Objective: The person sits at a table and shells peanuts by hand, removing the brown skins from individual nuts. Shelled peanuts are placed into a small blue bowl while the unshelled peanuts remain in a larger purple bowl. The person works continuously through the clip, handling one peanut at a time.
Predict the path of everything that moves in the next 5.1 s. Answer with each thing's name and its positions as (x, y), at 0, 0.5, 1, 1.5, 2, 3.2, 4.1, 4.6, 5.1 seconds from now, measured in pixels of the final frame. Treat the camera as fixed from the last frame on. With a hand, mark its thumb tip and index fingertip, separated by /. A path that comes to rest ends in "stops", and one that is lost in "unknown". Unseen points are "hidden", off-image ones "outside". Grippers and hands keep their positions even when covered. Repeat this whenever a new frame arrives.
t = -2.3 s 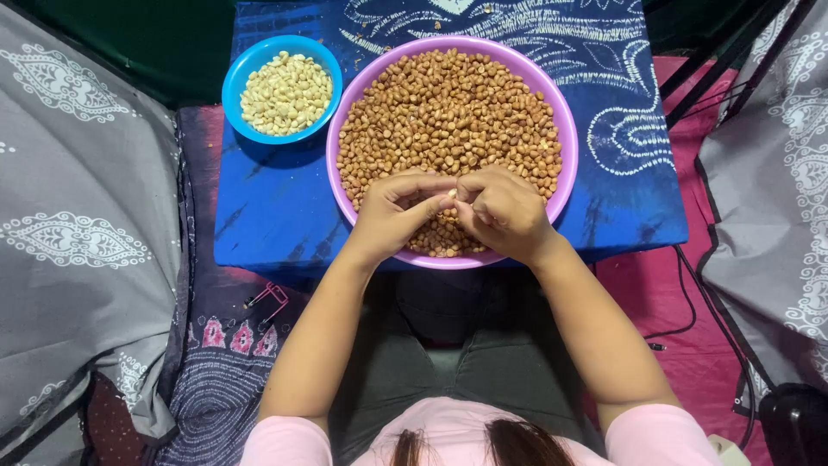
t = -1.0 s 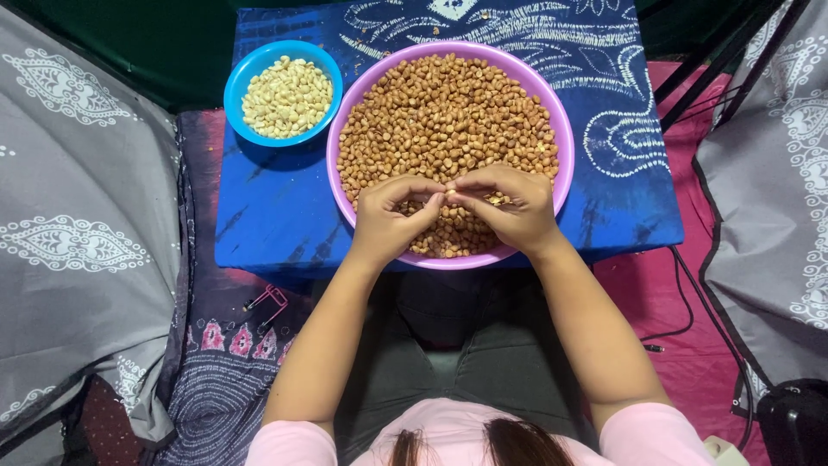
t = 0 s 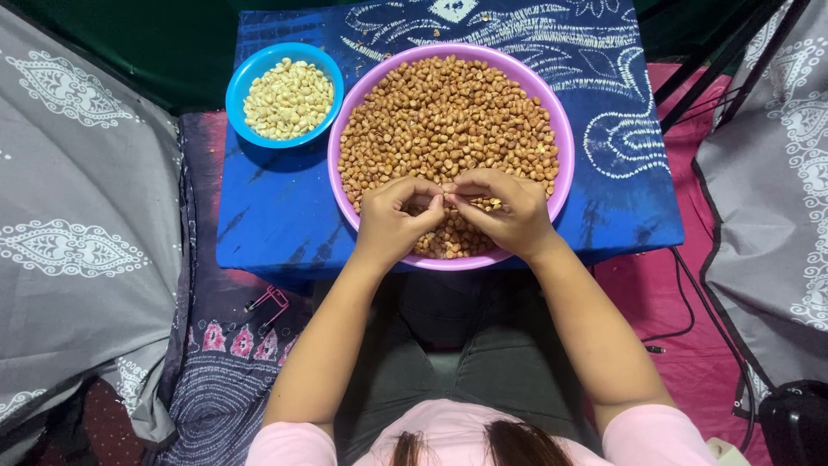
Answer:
peanut: (448, 190) (446, 188) (445, 186) (449, 186) (450, 188) (447, 188) (454, 185) (462, 174) (464, 176)
left hand: (441, 198)/(441, 195) (443, 197)/(442, 195) (439, 193)/(437, 190) (445, 194)/(444, 187) (446, 197)/(444, 193) (445, 194)/(442, 192) (450, 195)/(452, 188) (456, 176)/(460, 169) (461, 185)/(460, 175)
right hand: (452, 193)/(456, 184) (456, 191)/(458, 168) (452, 191)/(449, 189) (451, 192)/(450, 189) (453, 193)/(451, 195) (459, 190)/(449, 195) (461, 185)/(459, 201) (470, 177)/(466, 191) (469, 179)/(467, 196)

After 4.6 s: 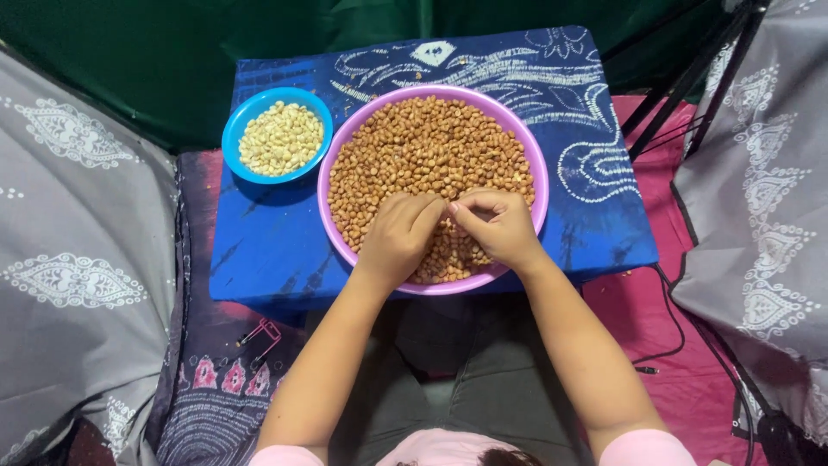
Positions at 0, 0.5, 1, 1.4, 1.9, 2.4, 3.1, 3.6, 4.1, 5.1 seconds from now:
left hand: (442, 208)/(446, 201) (448, 216)/(447, 207) (448, 214)/(446, 212) (445, 214)/(443, 213) (445, 218)/(443, 218) (441, 215)/(445, 215) (437, 214)/(439, 217) (445, 217)/(445, 216) (442, 219)/(439, 219) (443, 215)/(442, 213)

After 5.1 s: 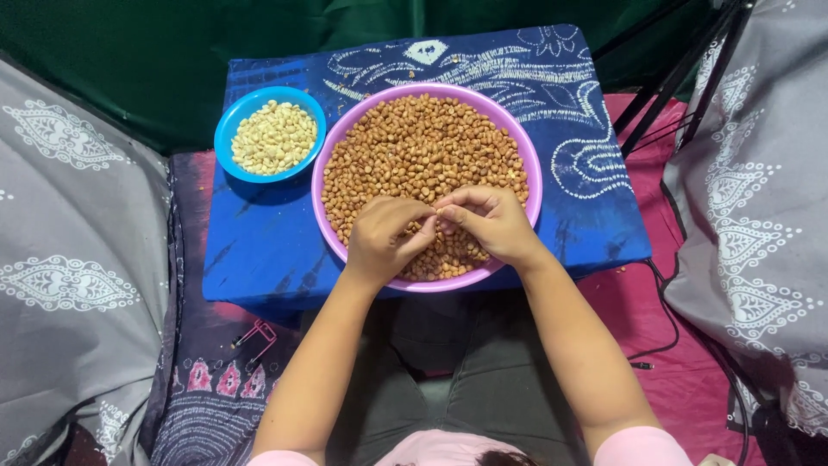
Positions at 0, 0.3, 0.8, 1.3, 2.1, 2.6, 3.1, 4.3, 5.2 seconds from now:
right hand: (448, 208)/(440, 205) (445, 211)/(439, 205) (444, 212)/(438, 206) (443, 208)/(441, 199) (439, 222)/(434, 205) (449, 211)/(441, 200) (452, 204)/(444, 195) (443, 215)/(436, 212) (450, 208)/(440, 207)

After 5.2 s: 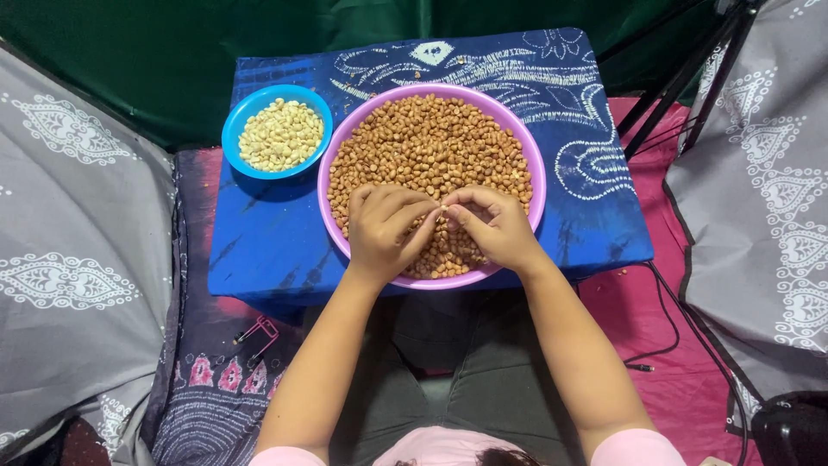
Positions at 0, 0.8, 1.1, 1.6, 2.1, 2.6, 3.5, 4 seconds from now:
peanut: (442, 207) (443, 206) (444, 204) (441, 207) (315, 172) (280, 147) hidden hidden
peanut: hidden hidden hidden hidden hidden hidden (437, 218) (437, 200)
left hand: (433, 208)/(435, 209) (438, 210)/(431, 210) (435, 212)/(441, 210) (434, 207)/(436, 205) (308, 174)/(308, 173) (276, 157)/(269, 157) (430, 228)/(430, 218) (434, 206)/(432, 191)
right hand: (455, 207)/(445, 205) (454, 206)/(446, 201) (452, 208)/(443, 203) (448, 216)/(448, 202) (327, 177)/(323, 170) (288, 146)/(296, 138) (451, 229)/(444, 216) (445, 205)/(440, 202)

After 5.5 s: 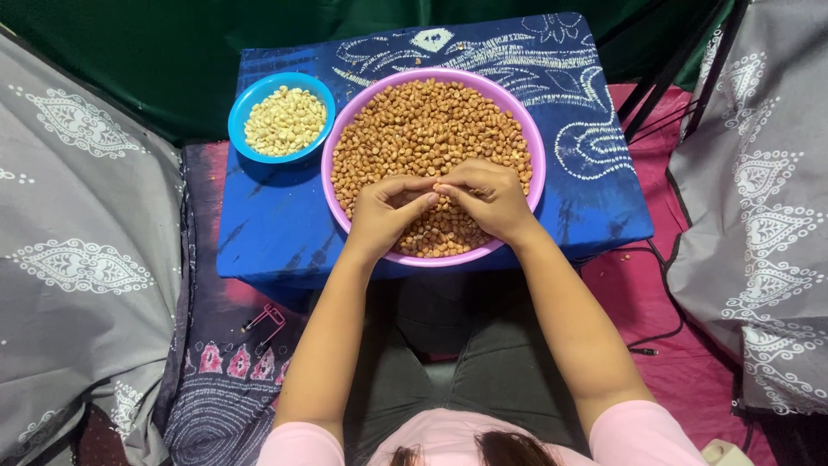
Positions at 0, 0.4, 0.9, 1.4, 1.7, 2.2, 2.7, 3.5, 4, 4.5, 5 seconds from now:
right hand: (442, 186)/(437, 185) (444, 185)/(437, 188) (443, 187)/(437, 183) (444, 187)/(437, 185) (444, 187)/(439, 186) (444, 186)/(439, 184) (441, 189)/(438, 188) (439, 196)/(440, 187) (438, 198)/(440, 191) (441, 201)/(446, 201) (443, 192)/(440, 189)

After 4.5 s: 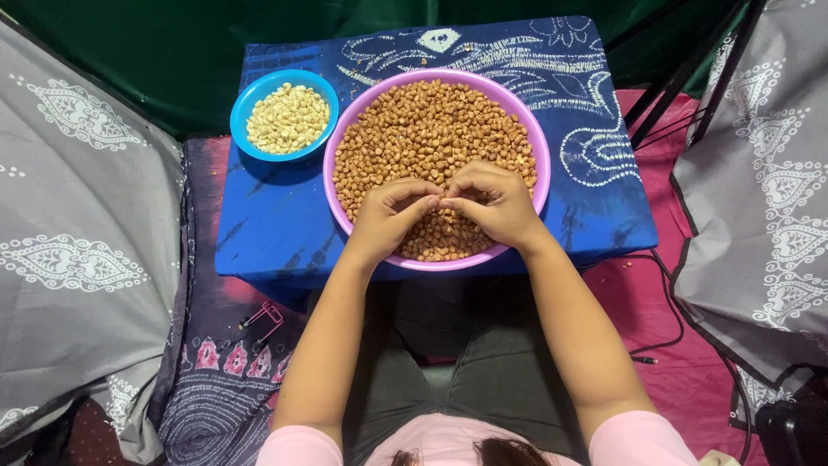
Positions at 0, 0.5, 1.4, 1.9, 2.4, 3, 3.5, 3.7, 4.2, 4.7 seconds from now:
right hand: (445, 201)/(450, 201) (448, 192)/(445, 189) (456, 191)/(453, 193) (447, 205)/(448, 198) (451, 202)/(467, 187) (446, 209)/(476, 199) (447, 206)/(474, 208) (450, 203)/(475, 205) (445, 196)/(444, 193) (442, 197)/(442, 197)

